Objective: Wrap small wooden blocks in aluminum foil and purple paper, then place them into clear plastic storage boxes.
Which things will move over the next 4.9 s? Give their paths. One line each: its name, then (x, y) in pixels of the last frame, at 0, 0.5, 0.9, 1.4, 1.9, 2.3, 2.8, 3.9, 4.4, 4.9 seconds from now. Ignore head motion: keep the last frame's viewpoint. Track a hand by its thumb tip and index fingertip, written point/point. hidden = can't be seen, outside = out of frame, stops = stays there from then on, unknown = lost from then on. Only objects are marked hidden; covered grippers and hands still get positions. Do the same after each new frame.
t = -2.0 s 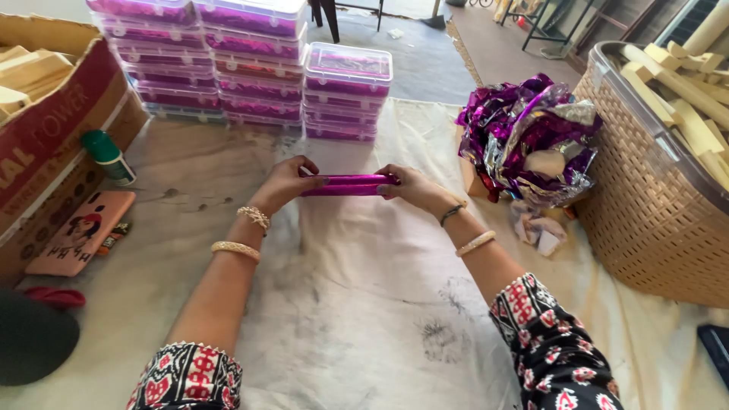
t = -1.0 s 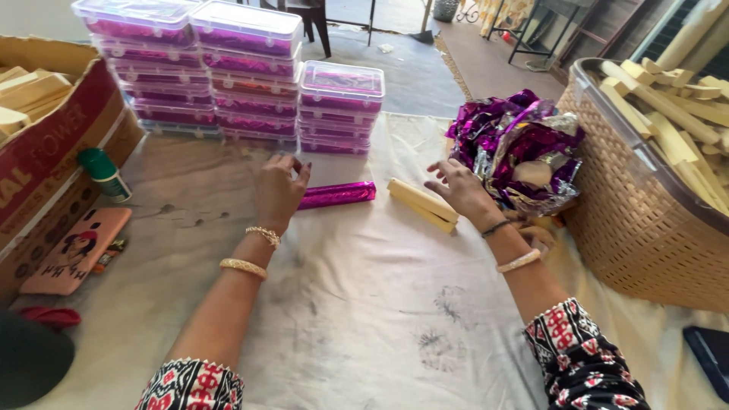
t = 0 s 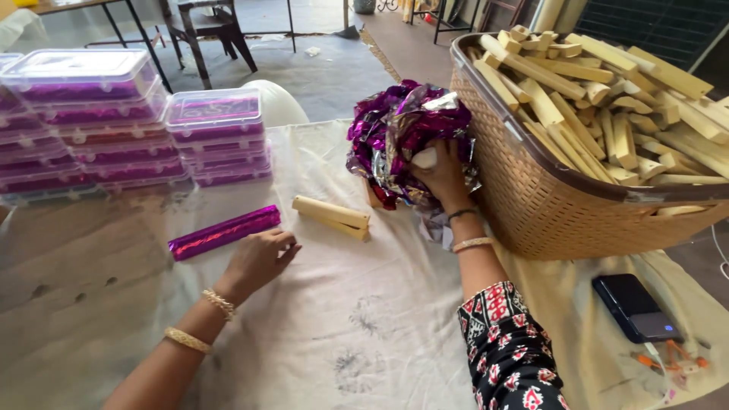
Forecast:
left hand: (299, 247)/(289, 248) (410, 147)/(418, 127) (402, 132)/(397, 129) (409, 125)/(404, 125) (403, 119)/(400, 118) (396, 124)/(392, 123) (394, 133)/(397, 124) (402, 137)/(407, 132) (409, 149)/(409, 137) (415, 142)/(417, 126)
right hand: (410, 168)/(429, 144) (415, 169)/(429, 144) (418, 170)/(433, 135) (410, 165)/(427, 138) (413, 165)/(426, 142) (417, 164)/(431, 141) (423, 158)/(439, 141) (417, 145)/(425, 139) (419, 152)/(425, 145) (427, 145)/(433, 141)

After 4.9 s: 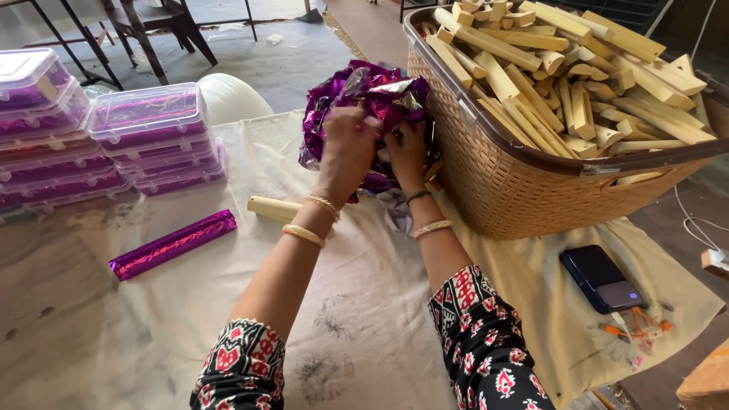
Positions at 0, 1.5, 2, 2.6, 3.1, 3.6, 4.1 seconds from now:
purple and silver foil sheet: hidden hidden hidden hidden (348, 122) (314, 163) (290, 301)
pale stone paperweight: (387, 150) (388, 142) (391, 141) (395, 139) (398, 135) hidden hidden
left hand: (364, 130)/(362, 113) (354, 129)/(352, 108) (357, 104)/(356, 84) (358, 126)/(366, 114) (326, 122)/(337, 116) (261, 144)/(279, 135) (221, 261)/(232, 245)
right hand: (384, 132)/(391, 127) (378, 151)/(382, 131) (376, 149)/(385, 126) (381, 143)/(387, 123) (385, 136)/(394, 124) (376, 144)/(388, 123) (360, 118)/(368, 118)

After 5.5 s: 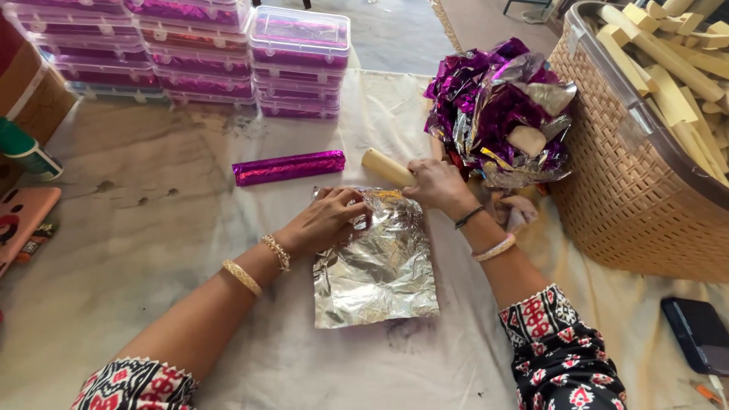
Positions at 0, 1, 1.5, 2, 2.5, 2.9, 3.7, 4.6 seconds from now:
bunch of wooden blocks: (395, 172) (391, 198) (368, 234) (368, 236) (375, 232) (368, 241) (366, 242) (359, 245)
purple and silver foil sheet: (376, 260) (374, 261) (370, 270) (370, 273) (367, 271) (368, 273) (367, 267) (368, 274)
left hand: (360, 231)/(370, 216) (352, 217)/(349, 178) (345, 201)/(351, 195) (359, 217)/(349, 213) (345, 251)/(350, 219) (339, 257)/(347, 222) (334, 225)/(335, 207) (328, 211)/(318, 188)
right hand: (404, 192)/(412, 175) (415, 211)/(407, 187) (394, 246)/(381, 222) (391, 254)/(378, 215) (399, 247)/(394, 215) (396, 255)/(392, 226) (416, 209)/(418, 201) (381, 255)/(380, 223)

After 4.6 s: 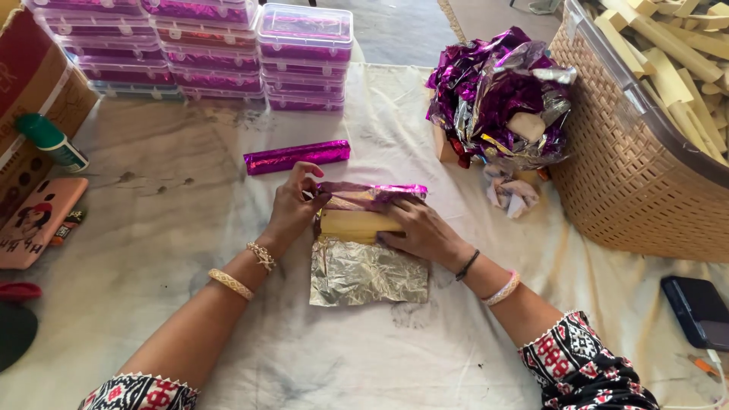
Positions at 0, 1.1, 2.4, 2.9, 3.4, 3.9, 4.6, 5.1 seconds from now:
bunch of wooden blocks: (360, 225) (368, 226) hidden (368, 232) (361, 229) (364, 228) (366, 229) (379, 242)
left hand: (330, 195)/(319, 174) (326, 193)/(328, 188) (340, 241)/(349, 238) (349, 228)/(348, 216) (334, 194)/(335, 194) (328, 200)/(353, 187) (329, 195)/(352, 187) (349, 231)/(369, 195)
right hand: (380, 234)/(379, 205) (392, 213)/(399, 191) (415, 235)/(410, 226) (412, 234)/(408, 223) (379, 246)/(393, 240) (388, 236)/(374, 210) (376, 237)/(378, 204) (403, 222)/(398, 202)

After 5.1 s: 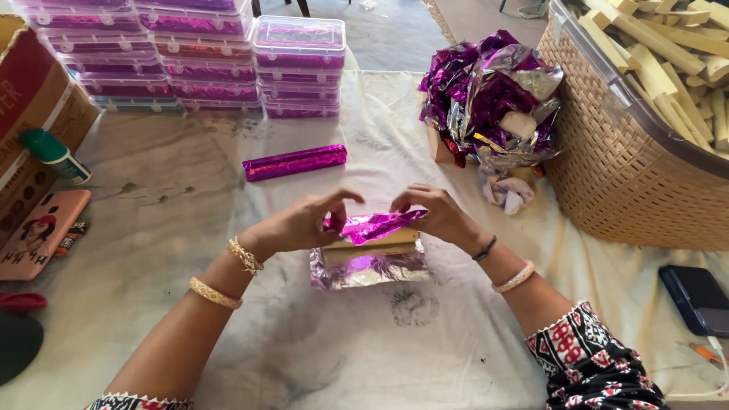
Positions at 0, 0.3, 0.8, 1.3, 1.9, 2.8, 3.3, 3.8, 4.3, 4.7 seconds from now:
bunch of wooden blocks: (371, 245) (371, 245) (355, 232) (368, 233) (363, 225) (371, 237) hidden hidden hidden hidden
purple and silver foil sheet: (369, 253) (368, 253) (361, 252) (368, 251) (368, 250) (369, 252) (370, 250) (370, 247) (370, 240) (368, 236)
left hand: (345, 232)/(363, 196) (342, 239)/(353, 217) (337, 201)/(332, 188) (327, 187)/(313, 175) (325, 190)/(315, 182) (340, 235)/(353, 227) (335, 241)/(343, 240) (346, 239)/(333, 238) (341, 220)/(344, 212) (338, 223)/(346, 209)
right hand: (398, 222)/(392, 203) (394, 227)/(389, 214) (372, 262)/(376, 243) (392, 220)/(376, 220) (384, 227)/(377, 206) (394, 227)/(390, 199) (403, 233)/(397, 228) (398, 246)/(402, 233) (396, 222)/(392, 198) (398, 222)/(389, 196)

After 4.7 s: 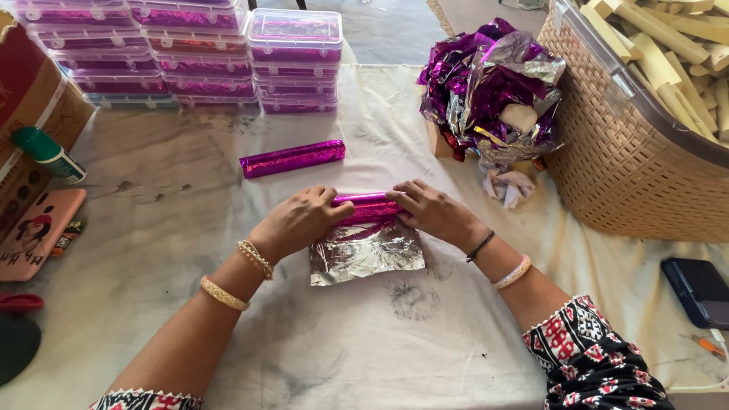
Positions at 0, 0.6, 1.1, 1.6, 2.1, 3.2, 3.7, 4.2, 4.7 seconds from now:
purple and silver foil sheet: (367, 233) (365, 233) (363, 234) (370, 225) (364, 200) (360, 204) (359, 208) stops
left hand: (336, 220)/(344, 206) (315, 210)/(346, 200) (331, 244)/(335, 216) (350, 269)/(363, 243) (348, 177)/(354, 164) (341, 186)/(334, 172) (335, 193)/(343, 192) (322, 195)/(334, 193) (329, 172)/(327, 176)
right hand: (397, 218)/(388, 193) (397, 217)/(390, 196) (402, 221)/(392, 203) (401, 221)/(392, 207) (389, 223)/(392, 200) (396, 194)/(410, 183) (399, 197)/(388, 192) (396, 203)/(381, 197) (405, 201)/(398, 200)

